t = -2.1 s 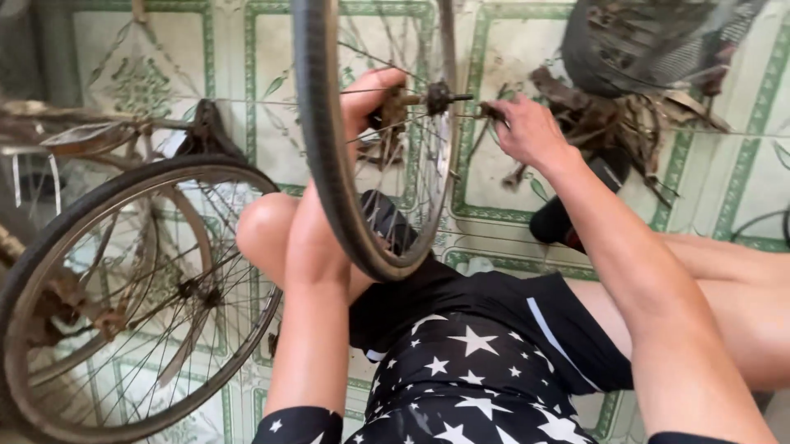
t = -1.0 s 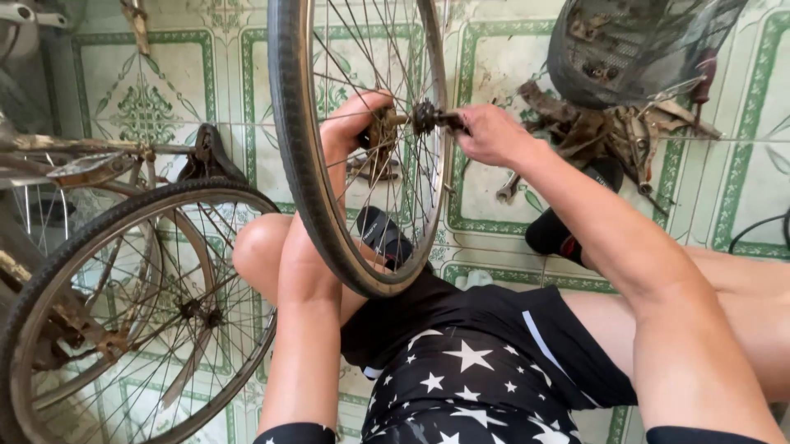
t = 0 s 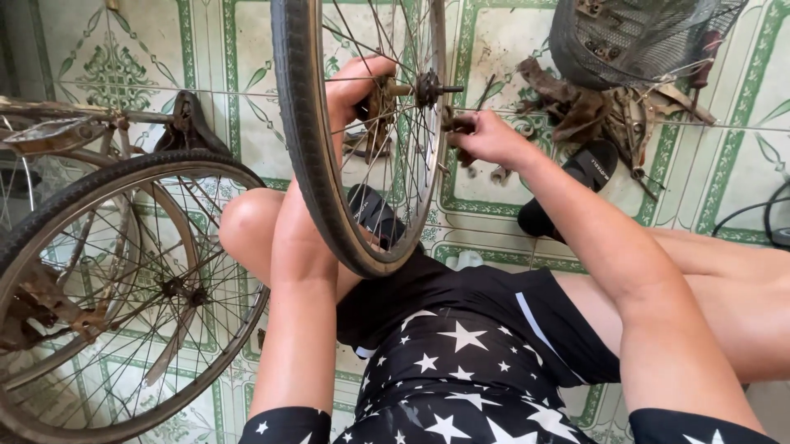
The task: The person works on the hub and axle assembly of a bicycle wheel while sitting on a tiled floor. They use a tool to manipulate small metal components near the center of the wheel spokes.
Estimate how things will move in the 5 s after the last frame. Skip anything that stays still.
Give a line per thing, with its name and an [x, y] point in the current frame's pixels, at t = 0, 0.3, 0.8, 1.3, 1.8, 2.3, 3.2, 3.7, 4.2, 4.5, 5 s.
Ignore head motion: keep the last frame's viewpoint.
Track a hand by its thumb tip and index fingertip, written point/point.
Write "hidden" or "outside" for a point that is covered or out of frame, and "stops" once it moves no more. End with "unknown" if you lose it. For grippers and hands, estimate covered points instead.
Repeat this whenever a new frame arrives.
bicycle wheel with grey tire: [375, 90] [375, 93] [377, 94] [365, 94] [369, 103] [379, 104] [386, 111] [373, 110] [383, 98] [379, 86] [375, 90]
small metal wrench: [449, 133] [488, 80] [459, 60] [455, 100] [440, 128] [443, 156] [466, 61] [447, 129] [460, 149] [484, 97] [477, 64]
left hand: [392, 65]/[396, 71] [394, 67]/[396, 77] [389, 84]/[397, 75] [375, 95]/[387, 79] [380, 92]/[387, 76] [388, 75]/[386, 88] [394, 83]/[396, 87] [384, 92]/[389, 93] [397, 72]/[398, 82] stops
right hand: [451, 136]/[441, 127] [481, 88]/[472, 74] [454, 69]/[454, 57] [451, 120]/[450, 116] [431, 128]/[433, 137] [437, 150]/[435, 145] [470, 75]/[453, 71] [441, 135]/[446, 142] [449, 154]/[455, 153] [486, 111]/[478, 94] [477, 79]/[459, 64]

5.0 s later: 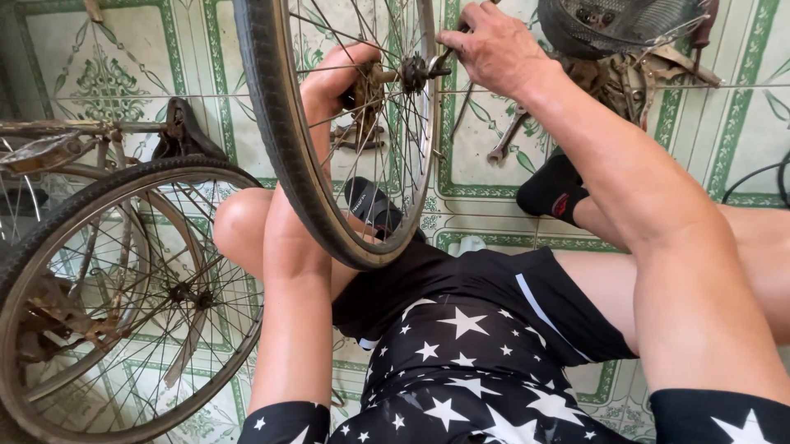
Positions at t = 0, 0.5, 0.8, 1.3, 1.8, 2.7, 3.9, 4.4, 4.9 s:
bicycle wheel with grey tire: [355, 75] [356, 74] [359, 80] [357, 87] [357, 84] [361, 90] [386, 88] [385, 65] [353, 82]
small metal wrench: [459, 35] [446, 28] [445, 90] [443, 133] [460, 104] [445, 44] [449, 119] [446, 122] [444, 127]
left hand: [373, 51]/[379, 59] [375, 52]/[379, 61] [378, 52]/[381, 63] [369, 85]/[377, 68] [367, 62]/[372, 66] [373, 61]/[377, 71] [383, 64]/[379, 78] [378, 47]/[380, 55] [363, 51]/[368, 52]
right hand: [461, 50]/[441, 37] [449, 39]/[431, 32] [442, 90]/[438, 87] [427, 125]/[432, 133] [452, 122]/[455, 108] [460, 38]/[438, 37] [437, 126]/[440, 131] [429, 116]/[439, 122] [434, 118]/[430, 102]

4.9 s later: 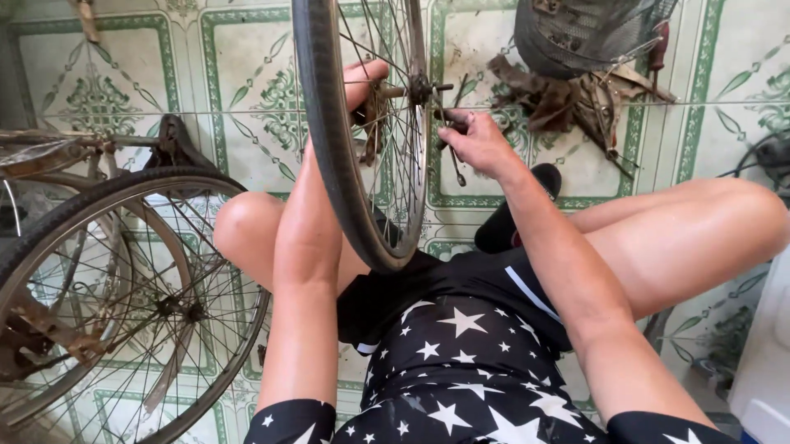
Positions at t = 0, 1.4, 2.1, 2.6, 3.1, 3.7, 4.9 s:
bicycle wheel with grey tire: [373, 91] [380, 84] [381, 83] [379, 101] [388, 90] [386, 90] [387, 82]
small metal wrench: [449, 141] [459, 143] [472, 56] [453, 87] [446, 127] [457, 144] [479, 84]
left hand: [386, 64]/[388, 67] [393, 62]/[397, 69] [402, 62]/[401, 70] [394, 77]/[396, 85] [402, 64]/[400, 75] [400, 63]/[403, 69] [408, 54]/[407, 67]
right hand: [441, 132]/[437, 118] [453, 146]/[450, 140] [467, 78]/[456, 56] [460, 86]/[446, 78] [443, 127]/[443, 128] [447, 143]/[446, 145] [482, 92]/[476, 78]

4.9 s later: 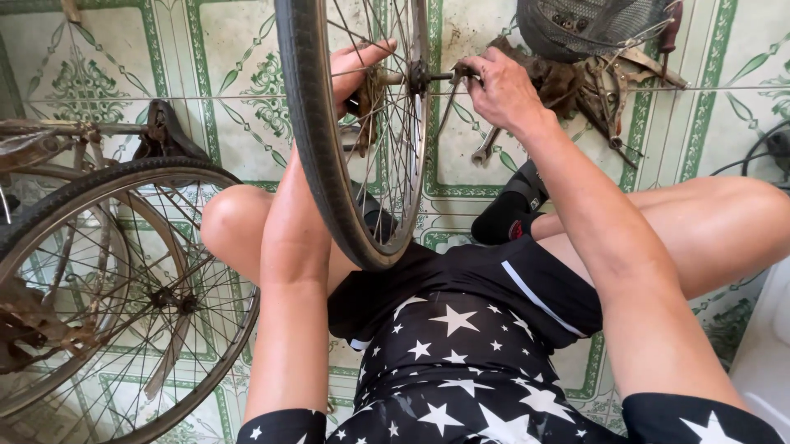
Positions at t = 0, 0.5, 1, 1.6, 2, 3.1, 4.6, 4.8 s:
bicycle wheel with grey tire: [365, 78] [359, 82] [360, 85] [368, 82] [366, 83] [360, 86] [382, 75] [387, 66]
small metal wrench: [467, 72] [453, 52] [436, 119] [434, 139] [449, 136] [451, 52] [449, 115] [445, 106]
left hand: [386, 46]/[386, 58] [381, 58]/[379, 69] [382, 59]/[382, 70] [383, 55]/[384, 70] [379, 54]/[379, 68] [377, 59]/[375, 72] [381, 44]/[372, 38] [376, 42]/[369, 40]
right hand: [470, 80]/[462, 65] [456, 61]/[444, 44] [431, 115]/[424, 110] [424, 116]/[426, 122] [440, 129]/[439, 128] [452, 69]/[445, 66] [425, 116]/[422, 112] [426, 103]/[421, 103]

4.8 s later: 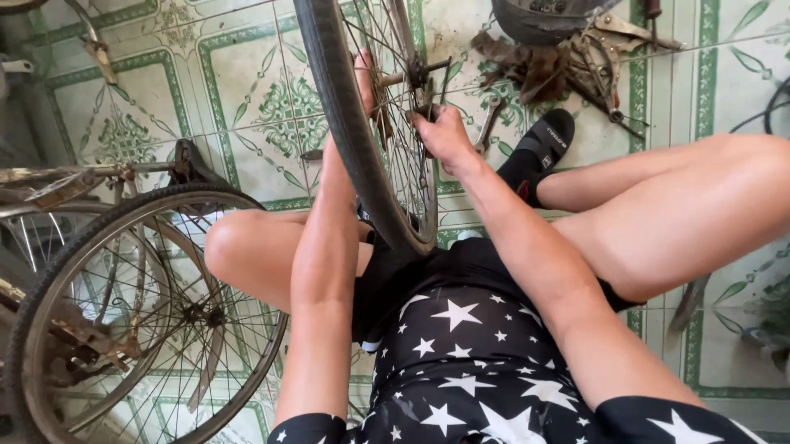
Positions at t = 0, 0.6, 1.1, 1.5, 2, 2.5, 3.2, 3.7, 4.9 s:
bicycle wheel with grey tire: [375, 81] [360, 74] [349, 80] [352, 86] [363, 91] [365, 91] [361, 82] [336, 81] [344, 86]
small metal wrench: [431, 116] [431, 112] [436, 116] [467, 83] [437, 118] [430, 120] [465, 90] [427, 54] [424, 128]
left hand: [361, 61]/[356, 58] [372, 90]/[338, 58] [371, 91]/[358, 62] [365, 93]/[334, 62] [369, 98]/[330, 67] [378, 107]/[364, 93] [373, 89]/[340, 63] [363, 93]/[341, 57] [364, 90]/[350, 65]
right hand: [411, 115]/[408, 115] [410, 114]/[410, 121] [420, 122]/[416, 111] [455, 97]/[455, 76] [427, 110]/[422, 95] [421, 101]/[424, 112] [460, 102]/[462, 89] [441, 59]/[421, 41] [404, 106]/[410, 115]

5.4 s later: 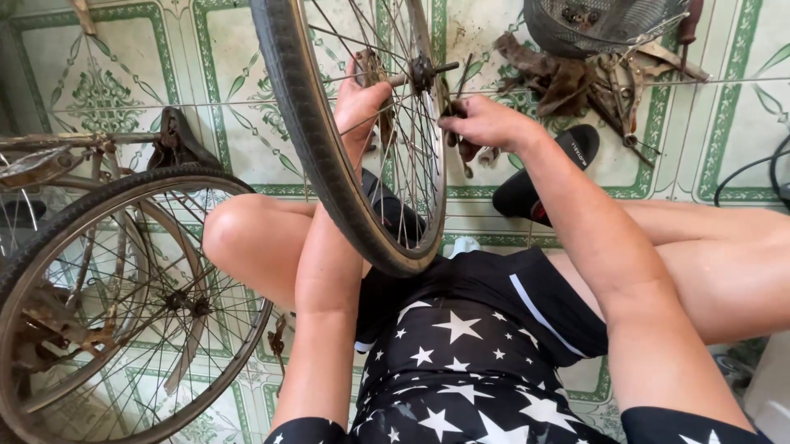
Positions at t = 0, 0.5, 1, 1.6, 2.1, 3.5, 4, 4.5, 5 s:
bicycle wheel with grey tire: [365, 81] [364, 74] [351, 70] [348, 65] [367, 79] [362, 76] [362, 75] [358, 70] [370, 76]
small metal wrench: [457, 133] [477, 61] [459, 47] [458, 87] [449, 111] [460, 52] [453, 44] [461, 121] [448, 132]
right hand: [441, 122]/[445, 130] [483, 72]/[476, 58] [471, 56]/[455, 41] [455, 100]/[443, 81] [441, 117]/[442, 117] [470, 64]/[452, 43] [465, 56]/[449, 36] [454, 110]/[457, 114] [437, 113]/[440, 118]

